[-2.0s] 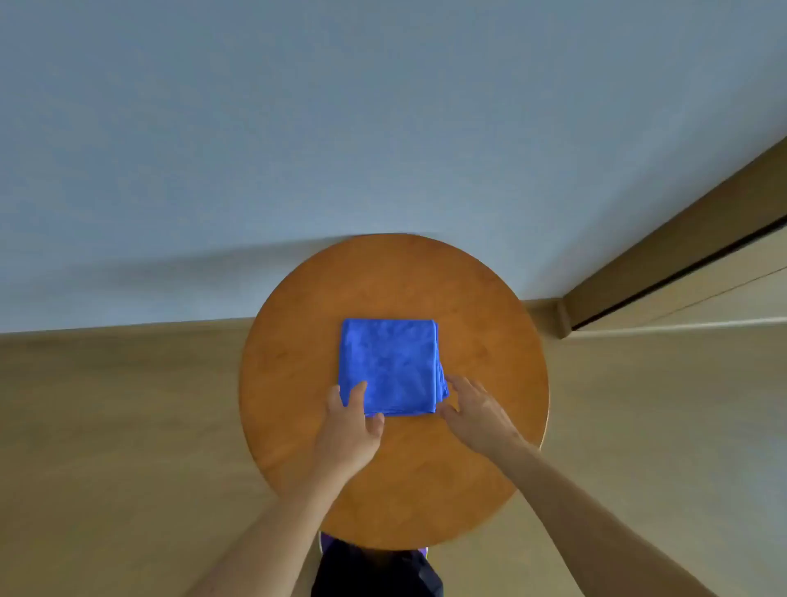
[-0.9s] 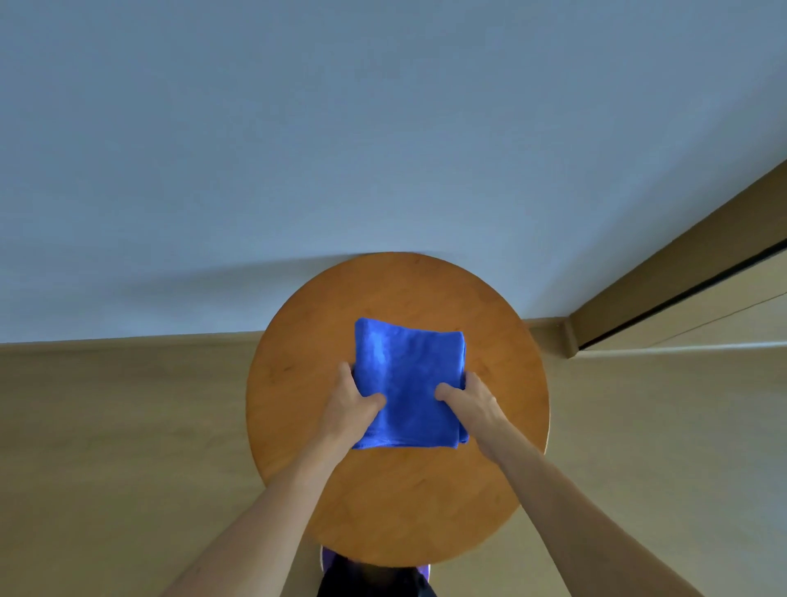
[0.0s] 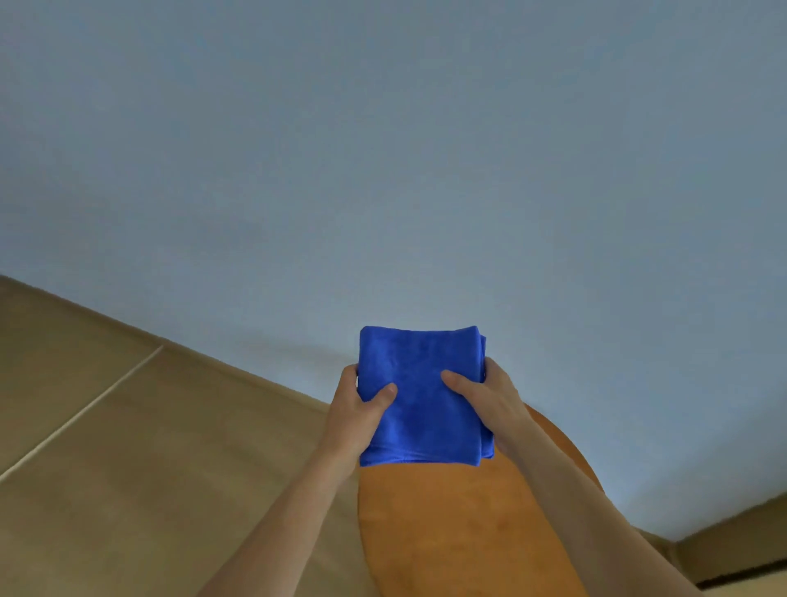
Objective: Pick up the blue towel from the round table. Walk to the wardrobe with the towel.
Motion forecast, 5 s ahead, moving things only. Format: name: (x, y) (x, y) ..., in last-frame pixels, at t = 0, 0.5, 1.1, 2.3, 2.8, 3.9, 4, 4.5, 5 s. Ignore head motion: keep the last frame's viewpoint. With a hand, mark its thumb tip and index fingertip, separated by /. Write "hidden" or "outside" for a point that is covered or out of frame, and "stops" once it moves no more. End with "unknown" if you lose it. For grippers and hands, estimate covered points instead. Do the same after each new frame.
blue towel: (422, 396) (178, 394) outside outside outside outside outside outside outside
left hand: (392, 382)/(378, 367) (107, 385)/(99, 374) outside outside outside outside outside outside outside
right hand: (442, 373)/(455, 366) (184, 365)/(216, 345) outside outside outside outside outside outside outside

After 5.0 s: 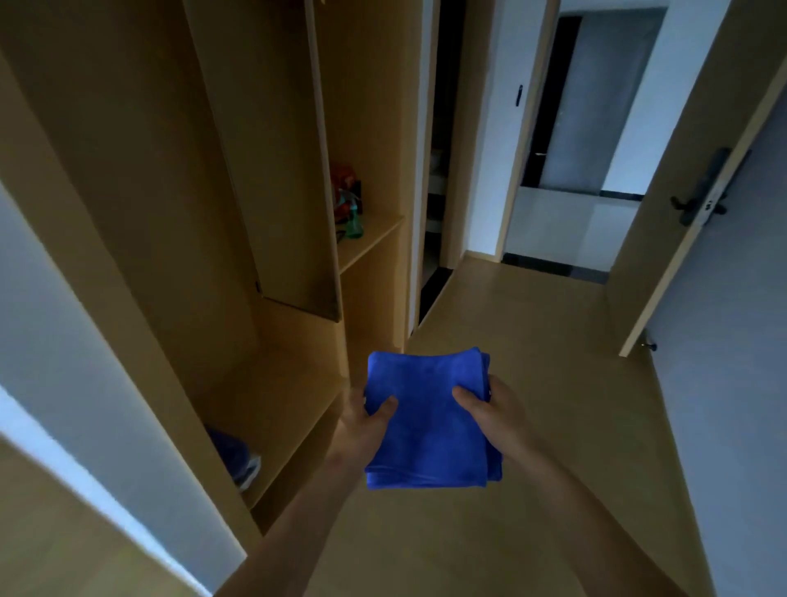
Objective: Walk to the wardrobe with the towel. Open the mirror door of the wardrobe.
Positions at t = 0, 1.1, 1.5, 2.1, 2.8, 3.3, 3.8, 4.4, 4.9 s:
blue towel: (429, 418) (380, 278) (348, 266) (360, 250) (342, 229) (332, 217) (346, 206) (357, 207) (379, 209)
tall framed mirror door: (273, 166) (273, 166) (273, 166) (273, 166) (273, 166) (277, 131) (271, 128) (278, 132) (297, 128)
left hand: (394, 393)/(379, 387) (354, 267)/(344, 270) (324, 256)/(312, 261) (337, 240)/(331, 244) (319, 209)/(325, 200) (315, 186)/(314, 185) (327, 161)/(317, 163) (335, 165)/(329, 168) (359, 168)/(355, 173)
right hand: (454, 388)/(453, 387) (392, 256)/(393, 259) (357, 245)/(357, 246) (367, 231)/(365, 229) (348, 215)/(341, 213) (332, 174)/(325, 169) (325, 159)/(314, 156) (333, 163)/(325, 164) (358, 166)/(351, 169)

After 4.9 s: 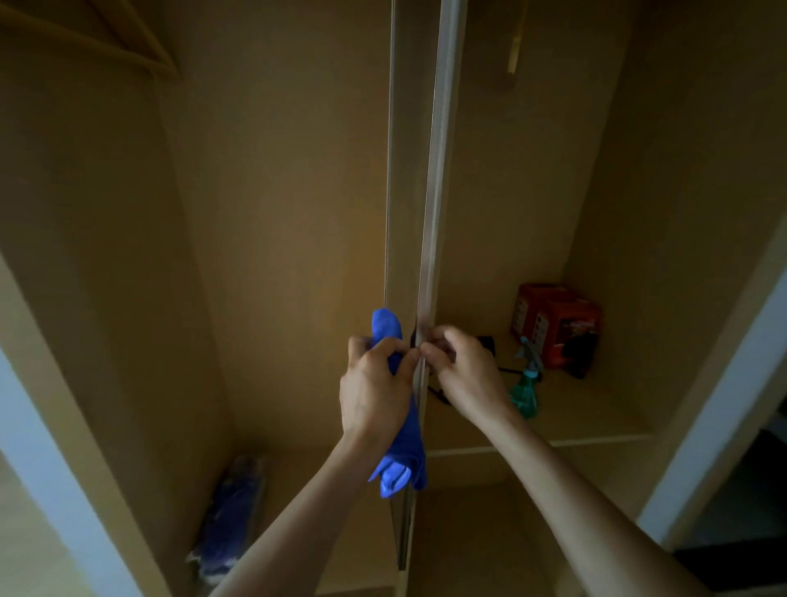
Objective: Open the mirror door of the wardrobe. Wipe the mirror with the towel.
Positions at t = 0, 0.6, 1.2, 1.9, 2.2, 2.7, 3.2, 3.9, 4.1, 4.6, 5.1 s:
blue towel: (403, 437) (412, 497) (434, 516) (502, 507) (508, 492) (472, 466) (448, 451) (410, 455) (394, 462) (344, 445) (336, 431)
tall framed mirror door: (409, 246) (417, 259) (429, 261) (443, 261) (438, 262) (431, 261) (423, 256) (426, 256) (428, 261) (433, 264) (428, 252)
left hand: (413, 347)/(410, 349) (426, 386)/(425, 390) (450, 402)/(449, 407) (510, 403)/(516, 386) (504, 395)/(506, 369) (463, 379)/(466, 355) (436, 376)/(417, 333) (402, 357)/(382, 322) (384, 363)/(362, 332) (338, 347)/(287, 301) (342, 341)/(316, 291)
right hand: (423, 341)/(421, 338) (437, 382)/(433, 374) (452, 390)/(451, 388) (521, 375)/(516, 386) (538, 365)/(528, 375) (551, 343)/(536, 355) (549, 329)/(539, 345) (522, 348)/(555, 311) (484, 369)/(506, 315) (409, 374)/(443, 320) (408, 371)/(432, 311)

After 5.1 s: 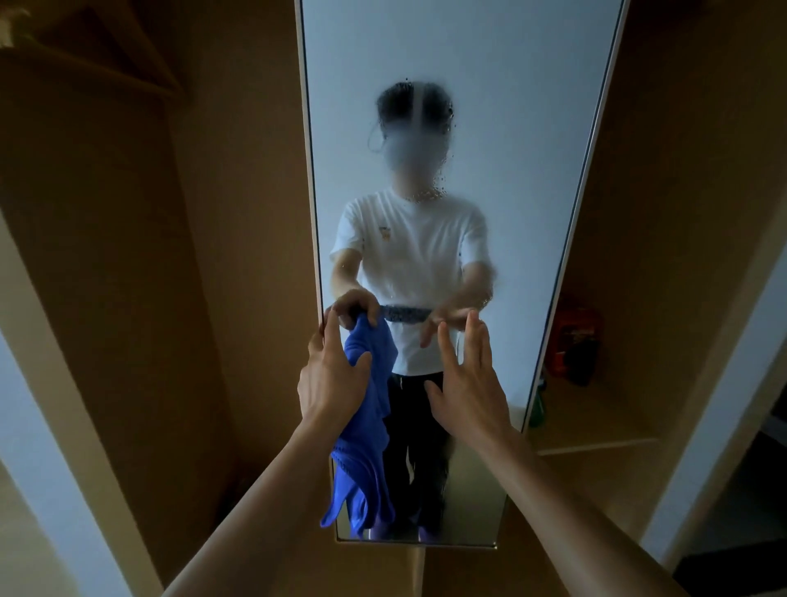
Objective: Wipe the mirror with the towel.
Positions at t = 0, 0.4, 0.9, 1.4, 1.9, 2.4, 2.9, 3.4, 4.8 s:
blue towel: (359, 441) (356, 421) (359, 416) (402, 457) (436, 482) (480, 440) (483, 437) (489, 432) (444, 358)
left hand: (361, 352)/(336, 305) (359, 341)/(333, 296) (357, 337)/(338, 302) (398, 372)/(394, 349) (429, 383)/(434, 368) (457, 348)/(442, 330) (463, 361)/(440, 356) (469, 373)/(468, 375) (405, 318)/(387, 301)
right hand: (426, 379)/(448, 321) (421, 370)/(440, 310) (423, 369)/(442, 312) (448, 388)/(449, 373) (448, 402)/(435, 434) (486, 386)/(450, 403) (491, 387)/(464, 396) (505, 387)/(485, 378) (469, 293)/(446, 298)

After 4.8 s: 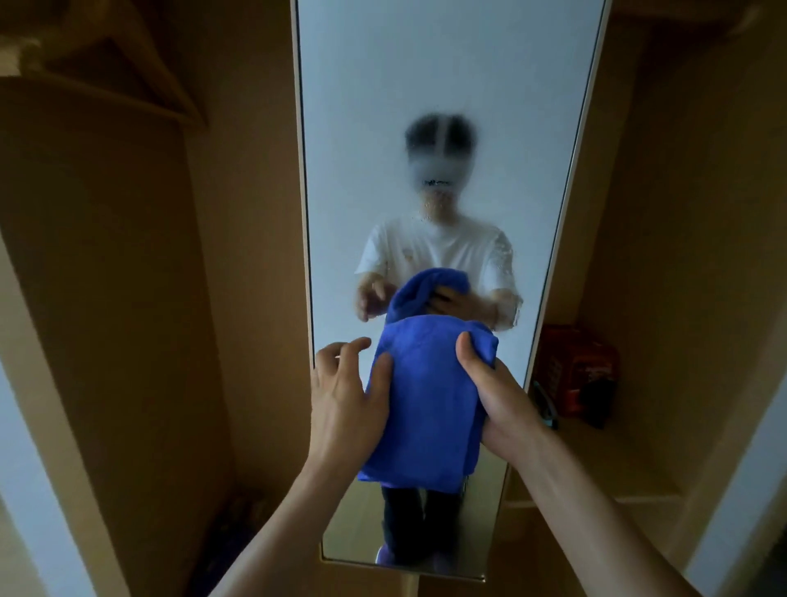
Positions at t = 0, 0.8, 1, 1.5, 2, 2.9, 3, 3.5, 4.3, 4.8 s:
blue towel: (427, 400) (415, 370) (414, 363) (426, 314) (455, 236) (395, 87) (391, 73) (356, 9) (318, 48) (319, 12)
left hand: (386, 354)/(370, 333) (425, 349)/(400, 310) (431, 335)/(407, 301) (387, 267)/(395, 251) (456, 237)/(409, 186) (330, 109)/(309, 72) (321, 107)/(296, 66) (323, 80)/(297, 22) (309, 94)/(307, 51) (310, 102)/(290, 46)
right hand: (455, 330)/(434, 333) (437, 284)/(419, 288) (437, 270)/(419, 278) (411, 270)/(408, 266) (448, 191)/(444, 194) (397, 107)/(406, 90) (404, 99)/(403, 71) (373, 20)/outside (334, 50)/(319, 21) (334, 8)/outside

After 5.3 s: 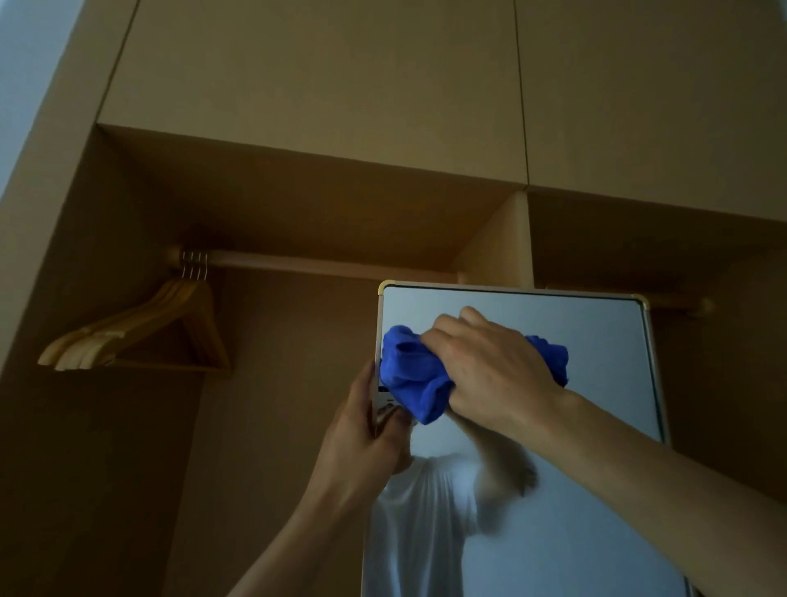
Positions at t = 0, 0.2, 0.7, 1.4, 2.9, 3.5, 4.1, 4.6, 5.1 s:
blue towel: (424, 373) (443, 340) (475, 362) (508, 330) (581, 319) (590, 389) (617, 327) (622, 376) (655, 353)
left hand: (405, 408)/(387, 351) (416, 404)/(389, 348) (432, 400)/(375, 352) (445, 372)/(372, 332) (470, 387)/(392, 339) (481, 394)/(401, 345) (487, 392)/(397, 346) (478, 405)/(380, 362) (459, 406)/(376, 357)
right hand: (432, 370)/(422, 347) (455, 336)/(440, 311) (485, 361)/(480, 344) (530, 329)/(511, 307) (597, 311)/(580, 288) (607, 389)/(588, 367) (635, 330)/(620, 303) (636, 386)/(626, 355) (649, 344)/(668, 335)

